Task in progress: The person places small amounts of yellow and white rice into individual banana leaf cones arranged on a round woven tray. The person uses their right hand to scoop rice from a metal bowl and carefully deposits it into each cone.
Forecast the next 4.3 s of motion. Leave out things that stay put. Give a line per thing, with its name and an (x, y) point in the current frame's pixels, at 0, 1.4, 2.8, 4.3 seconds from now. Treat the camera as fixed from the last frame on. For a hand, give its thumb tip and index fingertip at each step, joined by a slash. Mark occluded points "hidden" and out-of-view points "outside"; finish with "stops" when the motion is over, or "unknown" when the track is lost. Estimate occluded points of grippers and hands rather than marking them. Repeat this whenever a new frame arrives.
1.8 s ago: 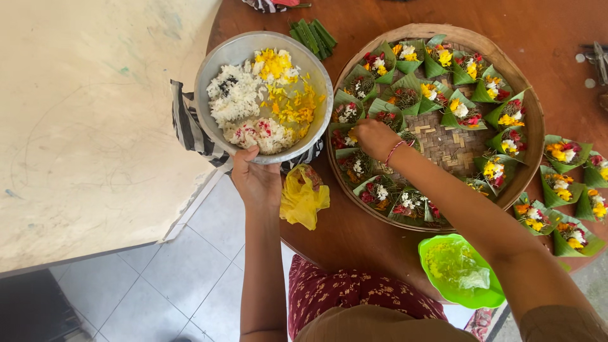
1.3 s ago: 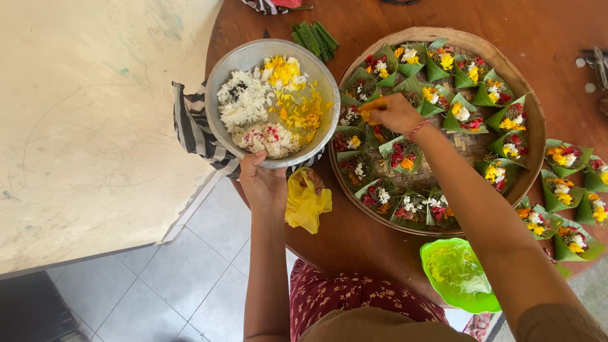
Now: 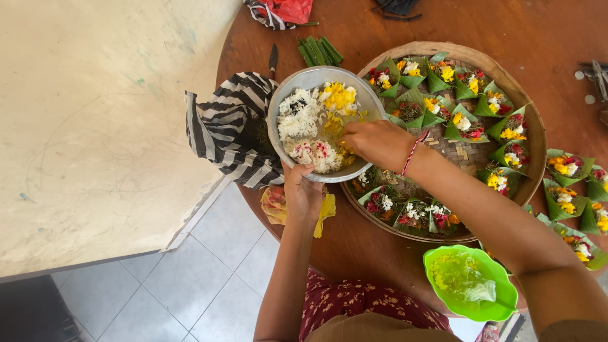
metal bowl of colored rice: (327, 124) (303, 121) (376, 173) (420, 192)
left hand: (309, 166)/(293, 140) (292, 167)/(275, 141) (338, 205)/(335, 177) (375, 221)/(375, 183)
right hand: (355, 147)/(352, 146) (381, 81)/(372, 75) (394, 173)/(397, 161) (449, 224)/(454, 220)

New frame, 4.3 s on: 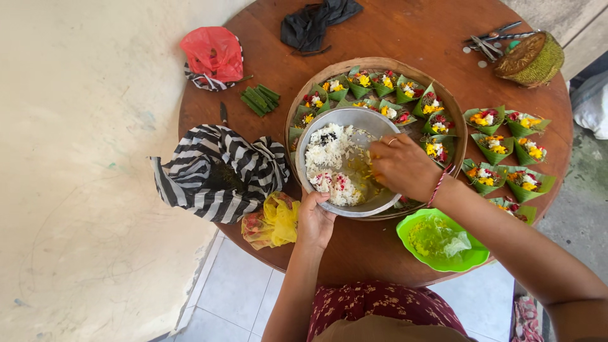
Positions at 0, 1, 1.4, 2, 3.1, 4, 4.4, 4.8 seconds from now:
metal bowl of colored rice: (351, 162) (288, 146) (266, 145) (332, 155) (424, 198) (440, 224) (445, 229) (446, 231)
left hand: (323, 195)/(319, 169) (272, 194)/(266, 166) (253, 195)/(244, 167) (307, 198)/(305, 170) (386, 231)/(383, 203) (398, 243)/(394, 213) (402, 241)/(400, 216) (401, 243)/(402, 217)
right hand: (379, 179)/(382, 174) (416, 233)/(427, 239) (449, 243)/(431, 233) (452, 239)/(439, 238) (417, 243)/(394, 209) (422, 213)/(410, 191) (420, 209)/(413, 186) (423, 201)/(421, 185)

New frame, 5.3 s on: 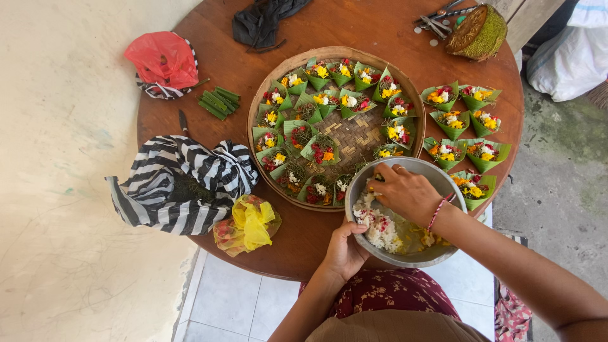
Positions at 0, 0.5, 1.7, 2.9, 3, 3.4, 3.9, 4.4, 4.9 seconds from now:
metal bowl of colored rice: (406, 212) (406, 210) (401, 207) (397, 203) (396, 205) (397, 203) (399, 210) stops
right hand: (379, 198)/(372, 186) (393, 196)/(373, 191) (400, 179)/(383, 164) (386, 196)/(370, 173) (390, 188)/(368, 174) (371, 202)/(361, 175) (385, 200)/(362, 185) (383, 191)/(374, 177) (377, 204)/(364, 195)

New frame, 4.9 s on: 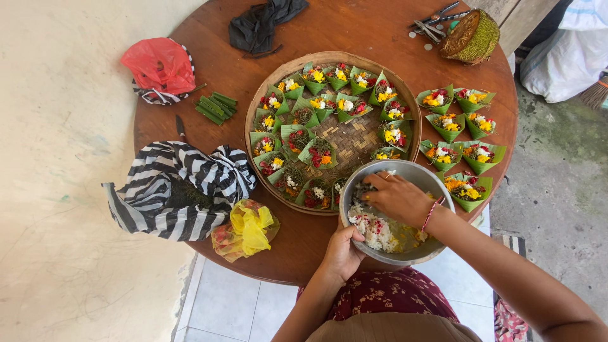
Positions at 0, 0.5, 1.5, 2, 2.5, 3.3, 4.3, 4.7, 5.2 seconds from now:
right hand: (375, 206)/(363, 197) (393, 201)/(377, 184) (399, 196)/(388, 171) (390, 195)/(371, 176) (377, 208)/(374, 174) (380, 196)/(375, 188) (397, 197)/(389, 177) (395, 191)/(386, 180) (386, 189)/(387, 183)

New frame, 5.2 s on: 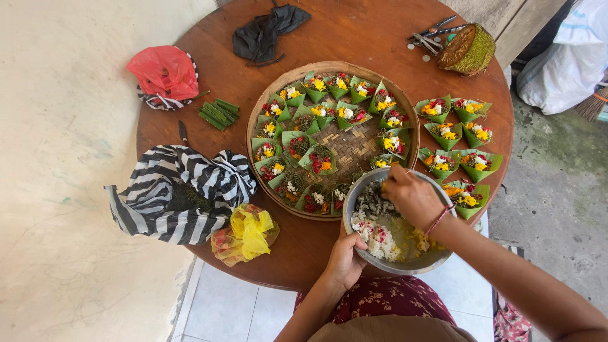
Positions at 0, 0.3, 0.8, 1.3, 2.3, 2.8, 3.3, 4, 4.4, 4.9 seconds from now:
metal bowl of colored rice: (400, 221) (395, 215) (393, 212) (395, 215) (399, 215) (394, 215) (395, 214) (396, 213) (396, 216) (395, 209)
right hand: (385, 193)/(386, 187) (400, 206)/(400, 185) (401, 185)/(392, 173) (390, 199)/(371, 190) (395, 212)/(398, 179) (400, 193)/(396, 175) (389, 187)/(382, 181) (402, 181)/(392, 173) (378, 201)/(373, 181) (398, 194)/(394, 171)

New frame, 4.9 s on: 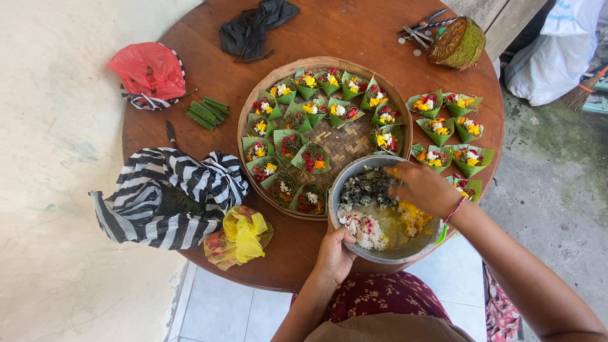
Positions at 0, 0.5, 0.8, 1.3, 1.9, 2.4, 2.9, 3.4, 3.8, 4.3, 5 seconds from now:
metal bowl of colored rice: (387, 209) (392, 212) (393, 215) (394, 219) (396, 219) (395, 218) (394, 220) (394, 222) (396, 220) stops
left hand: (352, 237)/(349, 205) (355, 241)/(345, 201) (356, 242)/(346, 202) (356, 244)/(346, 205) (355, 245)/(349, 204) (358, 244)/(346, 202) (359, 246)/(348, 204) (359, 247)/(348, 204) (360, 244)/(350, 203) (360, 245)/(351, 205) (365, 245)/(356, 207)
right hand: (390, 193)/(386, 171) (389, 187)/(384, 172) (382, 197)/(372, 186) (377, 197)/(372, 186) (390, 188)/(380, 180) (383, 198)/(385, 178) (392, 195)/(385, 182) (395, 193)/(388, 181) (396, 182)/(387, 179) (391, 188)/(384, 188) (391, 171)/(405, 197)

